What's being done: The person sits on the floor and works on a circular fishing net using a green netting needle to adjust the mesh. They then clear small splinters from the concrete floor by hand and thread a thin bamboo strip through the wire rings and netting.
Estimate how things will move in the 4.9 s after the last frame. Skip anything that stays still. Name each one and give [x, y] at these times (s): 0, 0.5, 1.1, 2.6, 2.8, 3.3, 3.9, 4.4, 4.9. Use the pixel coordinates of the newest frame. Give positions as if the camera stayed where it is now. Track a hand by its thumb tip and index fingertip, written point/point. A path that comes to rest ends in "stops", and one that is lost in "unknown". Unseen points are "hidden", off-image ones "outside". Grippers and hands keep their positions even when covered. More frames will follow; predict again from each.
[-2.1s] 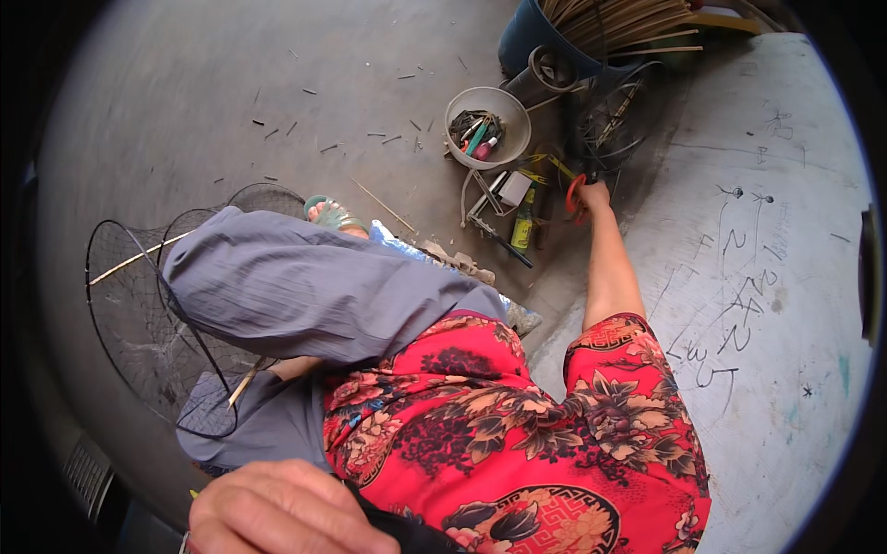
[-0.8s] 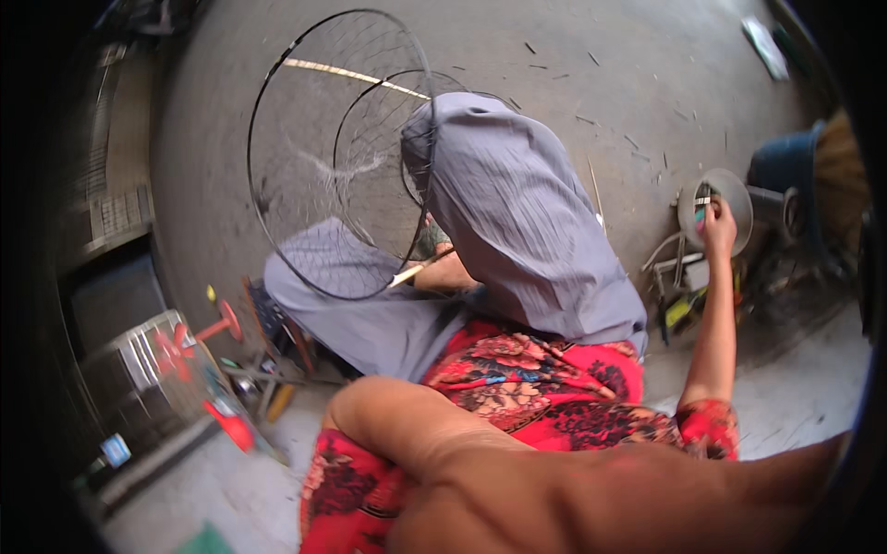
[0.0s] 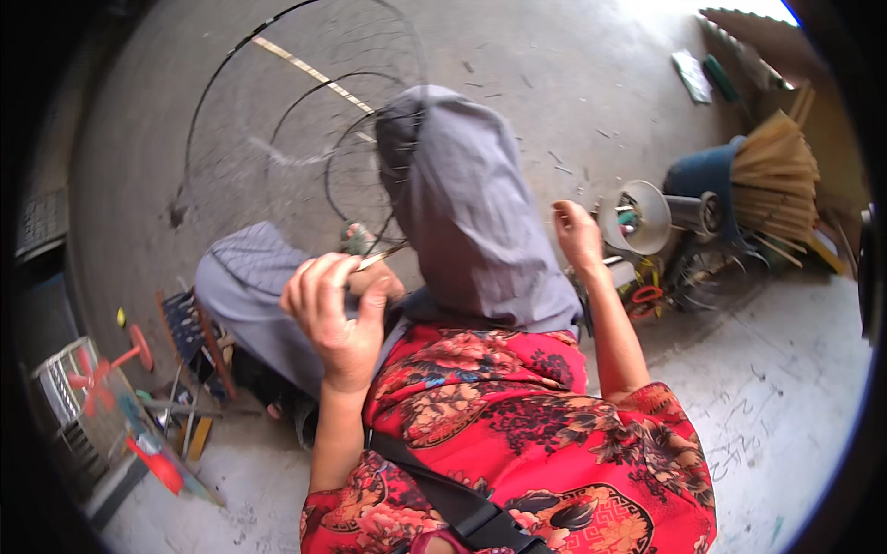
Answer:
round wire-ring fishing net: [305, 138] [378, 124] [502, 112] stops
green netting needle: [626, 217] [626, 217] [626, 217] [695, 204] [703, 161] [598, 270] [572, 311] [636, 265] [652, 224]
small dark tube piece: hidden hidden hidden [585, 275] [583, 254] [571, 250] [564, 252] [486, 247] [467, 244]
left hand: [370, 274]/[344, 262] [371, 292]/[372, 276] [499, 268]/[495, 259] [575, 286]/[575, 284] [572, 269]/[577, 265] [558, 267]/[562, 254] [550, 267]/[552, 259] [474, 263]/[480, 258] [458, 257]/[462, 258]
right hand: [545, 220]/[546, 213] [570, 210]/[574, 212] [575, 196]/[573, 198] [681, 195]/[684, 197] [669, 179]/[676, 170] [589, 289]/[590, 274] [580, 303]/[583, 293] [622, 286]/[622, 273] [642, 253]/[626, 258]

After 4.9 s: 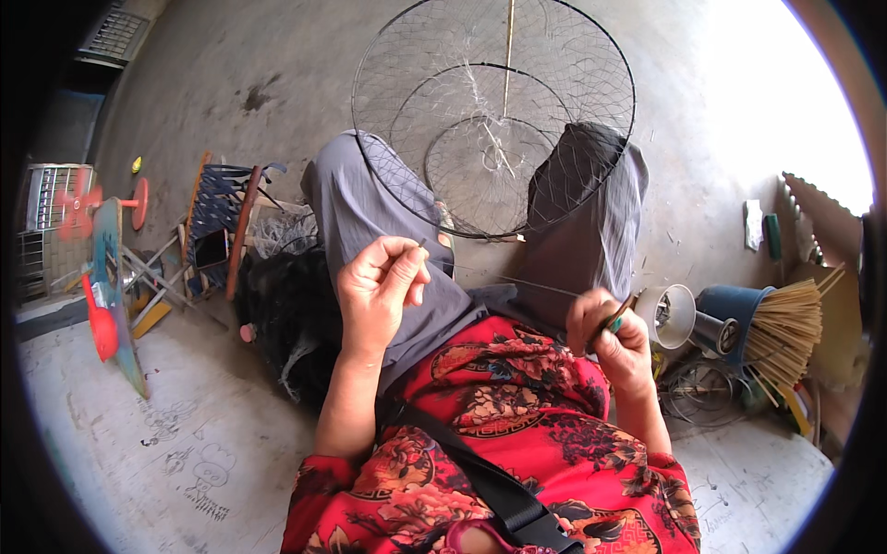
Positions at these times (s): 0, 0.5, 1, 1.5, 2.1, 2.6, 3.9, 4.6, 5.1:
round wire-ring fishing net: [492, 114] [492, 114] [492, 114] [492, 114] [492, 114] [492, 114] [456, 91] [455, 78] [456, 80]
green netting needle: [617, 317] [542, 288] [520, 285] [563, 300] [566, 263] [542, 224] [575, 237] [489, 214] [493, 146]
small dark tube piece: [421, 244] [467, 271] [488, 280] [383, 259] [499, 261] [491, 241] hidden hidden hidden
left hand: [406, 250]/[411, 255] [454, 277]/[458, 278] [470, 285]/[477, 274] [368, 264]/[379, 264] [470, 264]/[473, 259] [470, 246]/[466, 237] [466, 171]/[463, 168] [458, 174]/[462, 163] [464, 178]/[464, 165]
right hand: [589, 339]/[573, 339] [504, 311]/[510, 302] [489, 295]/[510, 299] [519, 332]/[517, 314] [538, 268]/[536, 253] [497, 234]/[490, 238] [544, 252]/[555, 254] [474, 231]/[483, 234] [480, 185]/[503, 159]

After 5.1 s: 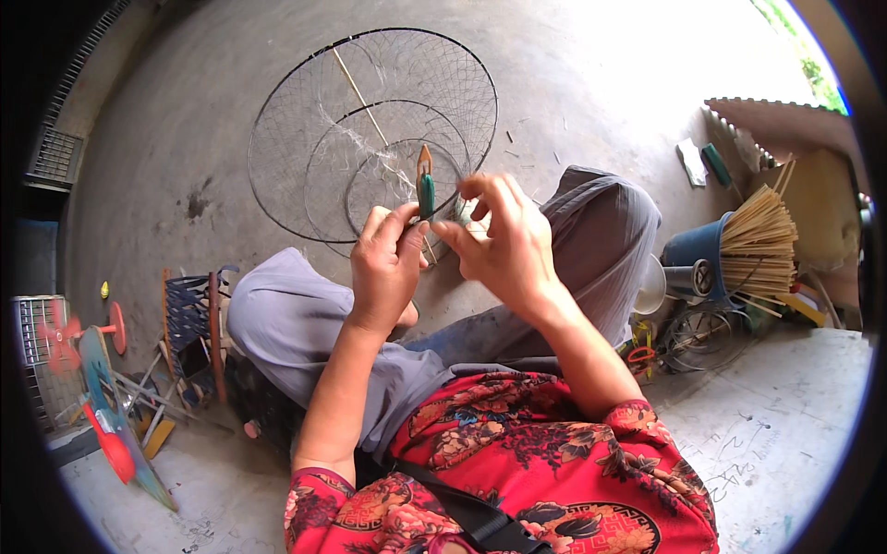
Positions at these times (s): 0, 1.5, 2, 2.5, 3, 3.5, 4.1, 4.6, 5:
round wire-ring fishing net: [374, 138] [372, 142] [370, 142] [349, 140] [362, 138] [352, 137] [348, 144] [349, 146] [341, 144]
green netting needle: [425, 187] [453, 212] [419, 293] [585, 378] [440, 251] [395, 195] [476, 227] [426, 285] [461, 289]
left hand: [408, 225]/[405, 213] [400, 213]/[403, 204] [397, 210]/[401, 197] [362, 191]/[364, 185] [386, 213]/[382, 211] [386, 217]/[383, 206] [386, 211]/[386, 208] [382, 212]/[385, 201] [361, 198]/[361, 192]
right hand: [423, 227]/[438, 197] [470, 232]/[454, 202] [415, 279]/[396, 252] [524, 385]/[517, 375] [442, 284]/[456, 276] [407, 223]/[417, 190] [457, 223]/[460, 208] [409, 270]/[393, 245] [450, 297]/[458, 283]

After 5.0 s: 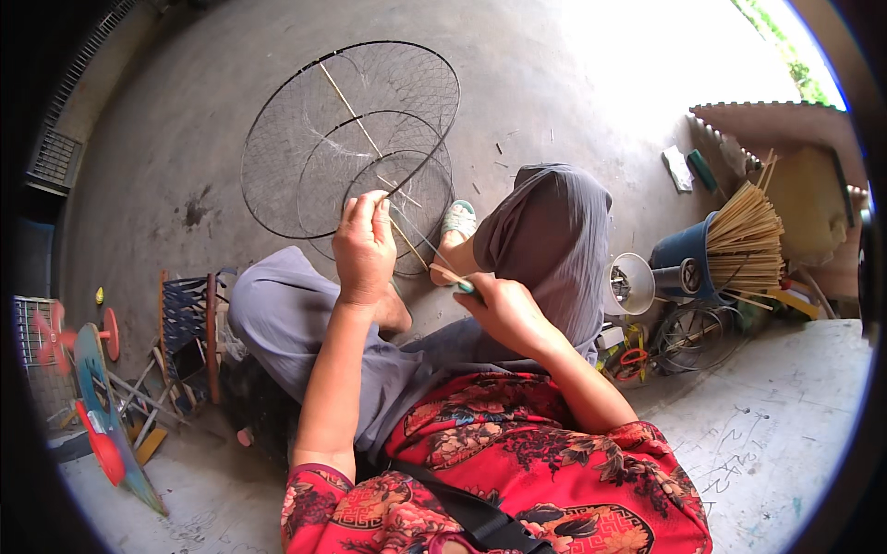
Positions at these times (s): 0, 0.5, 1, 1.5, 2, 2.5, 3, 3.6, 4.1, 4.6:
green netting needle: [459, 283] [401, 309] [311, 104] [580, 245] [433, 252] [412, 174] [426, 281] [434, 205] [458, 226] [460, 146]
left hand: [365, 199]/[365, 193] [378, 214]/[378, 199] [387, 225]/[385, 224] [381, 213]/[372, 211] [384, 213]/[383, 207] [399, 215]/[395, 201] [390, 210]/[389, 204] [382, 199]/[381, 191] [398, 218]/[400, 206] [374, 221]/[377, 216]
right hand: [449, 290]/[456, 277] [383, 309]/[400, 290] [296, 147]/[324, 160] [523, 250]/[521, 224] [429, 275]/[443, 269] [404, 170]/[407, 154] [415, 274]/[402, 251] [401, 226]/[408, 223] [405, 229]/[404, 241] [419, 161]/[421, 169]

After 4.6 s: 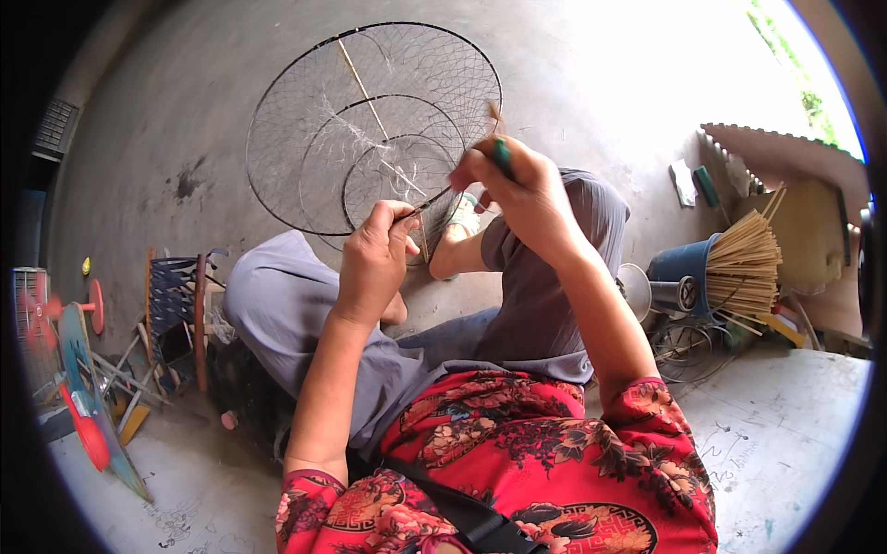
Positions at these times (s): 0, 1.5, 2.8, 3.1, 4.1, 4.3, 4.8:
green netting needle: [500, 150] [415, 191] [530, 412] [601, 324] [508, 136] [525, 185] [427, 270]
left hand: [396, 216]/[399, 210] [414, 224]/[410, 213] [409, 198]/[409, 192] [399, 190]/[400, 185] [409, 212]/[414, 198] stops
right hand: [456, 160]/[456, 168] [448, 229]/[464, 206] [457, 404]/[474, 378] [541, 294]/[552, 289] [497, 126]/[480, 130] [521, 167]/[504, 171] [418, 252]/[403, 222]

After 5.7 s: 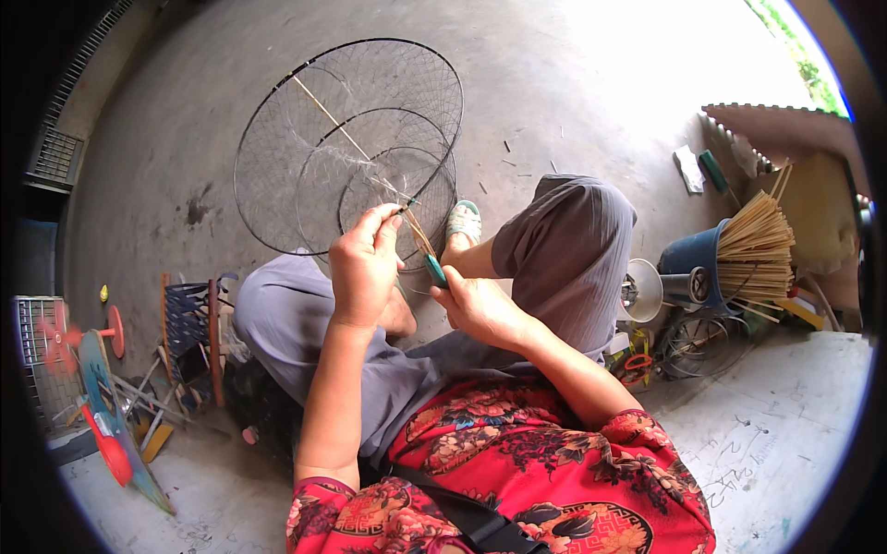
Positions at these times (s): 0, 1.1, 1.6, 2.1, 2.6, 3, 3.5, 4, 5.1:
round wire-ring fishing net: [349, 150] [351, 151] [359, 152] [358, 153] [355, 144] [362, 141] [356, 145] [357, 147] [467, 199]
green netting needle: [432, 263] hidden [418, 398] [580, 322] [431, 248] [400, 186] [431, 248] [401, 283] [375, 301]
left hand: [384, 218]/[386, 208] [389, 224]/[393, 213] [402, 218]/[405, 206] [391, 219]/[392, 214] [389, 216]/[388, 206] [389, 224]/[392, 211] [396, 219]/[399, 207] [390, 223]/[395, 206] [397, 284]/[409, 284]
right hand: [423, 293]/[439, 289] [414, 258]/[401, 236] [392, 420]/[414, 393] [535, 303]/[540, 292] [434, 276]/[443, 270] [388, 199]/[393, 180] [419, 260]/[433, 253] [412, 257]/[400, 238] [586, 356]/[592, 358]

